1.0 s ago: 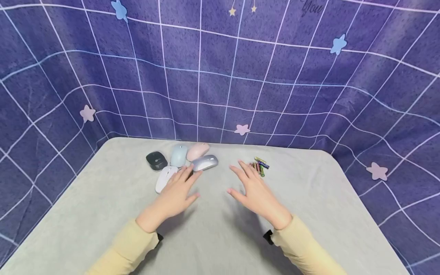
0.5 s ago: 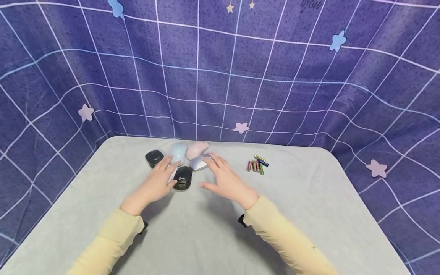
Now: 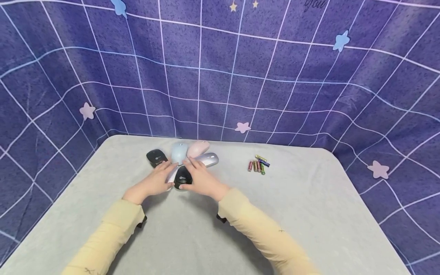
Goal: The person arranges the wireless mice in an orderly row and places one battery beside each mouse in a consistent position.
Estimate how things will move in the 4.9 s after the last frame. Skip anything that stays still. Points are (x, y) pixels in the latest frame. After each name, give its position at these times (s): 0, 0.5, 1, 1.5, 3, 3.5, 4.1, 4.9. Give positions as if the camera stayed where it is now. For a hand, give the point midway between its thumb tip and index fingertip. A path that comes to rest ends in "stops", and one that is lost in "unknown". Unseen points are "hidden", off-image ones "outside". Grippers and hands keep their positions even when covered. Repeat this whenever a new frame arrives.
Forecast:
glossy black mouse: (183, 178) (182, 178) (182, 178) (188, 180) (253, 174) (257, 185) stops
right hand: (177, 174) (171, 178) (173, 178) (178, 184) (243, 180) (247, 191) (247, 193) (244, 188)

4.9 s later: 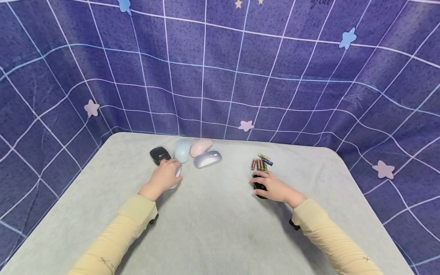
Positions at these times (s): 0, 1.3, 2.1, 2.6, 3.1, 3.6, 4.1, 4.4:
white mouse: (175, 176) (212, 174) (230, 177) (229, 179) (228, 182) stops
left hand: (177, 171) (212, 172) (230, 176) (230, 180) (230, 182) (227, 180) (214, 169) (207, 163)

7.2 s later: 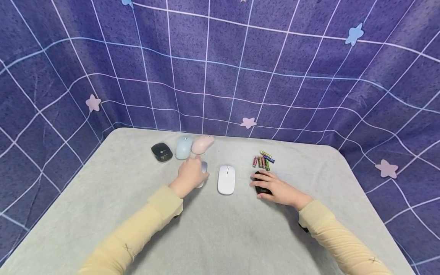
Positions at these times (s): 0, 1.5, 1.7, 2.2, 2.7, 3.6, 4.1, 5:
left hand: (199, 167) (193, 164) (186, 160) (171, 153) (168, 152) (167, 154) (164, 154) (172, 153)

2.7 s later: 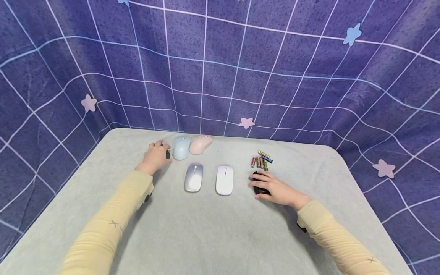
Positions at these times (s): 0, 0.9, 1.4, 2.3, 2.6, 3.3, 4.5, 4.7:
matte black mouse with logo: (162, 152) (162, 152) (159, 152) (167, 150) (171, 152) (176, 167) (188, 206) (189, 207)
left hand: (166, 153) (165, 154) (161, 155) (170, 153) (174, 157) (180, 174) (190, 215) (191, 218)

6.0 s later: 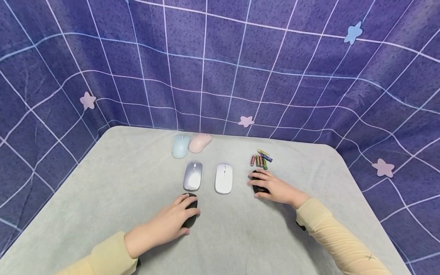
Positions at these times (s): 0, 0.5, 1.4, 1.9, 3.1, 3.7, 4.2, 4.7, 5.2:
left hand: (190, 222) (192, 217) (189, 163) (187, 144) (186, 145) (186, 144) (185, 144) stops

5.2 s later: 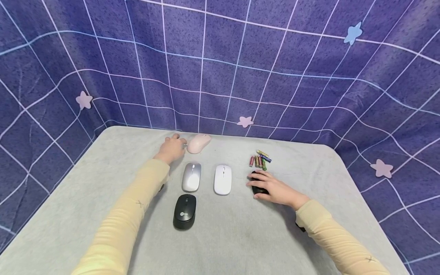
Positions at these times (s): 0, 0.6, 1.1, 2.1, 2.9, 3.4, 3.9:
light blue mouse: (179, 146) (181, 145) (183, 144) (204, 162) (219, 192) (221, 205) (221, 209)
left hand: (181, 146) (184, 144) (189, 143) (214, 165) (227, 197) (230, 210) (229, 214)

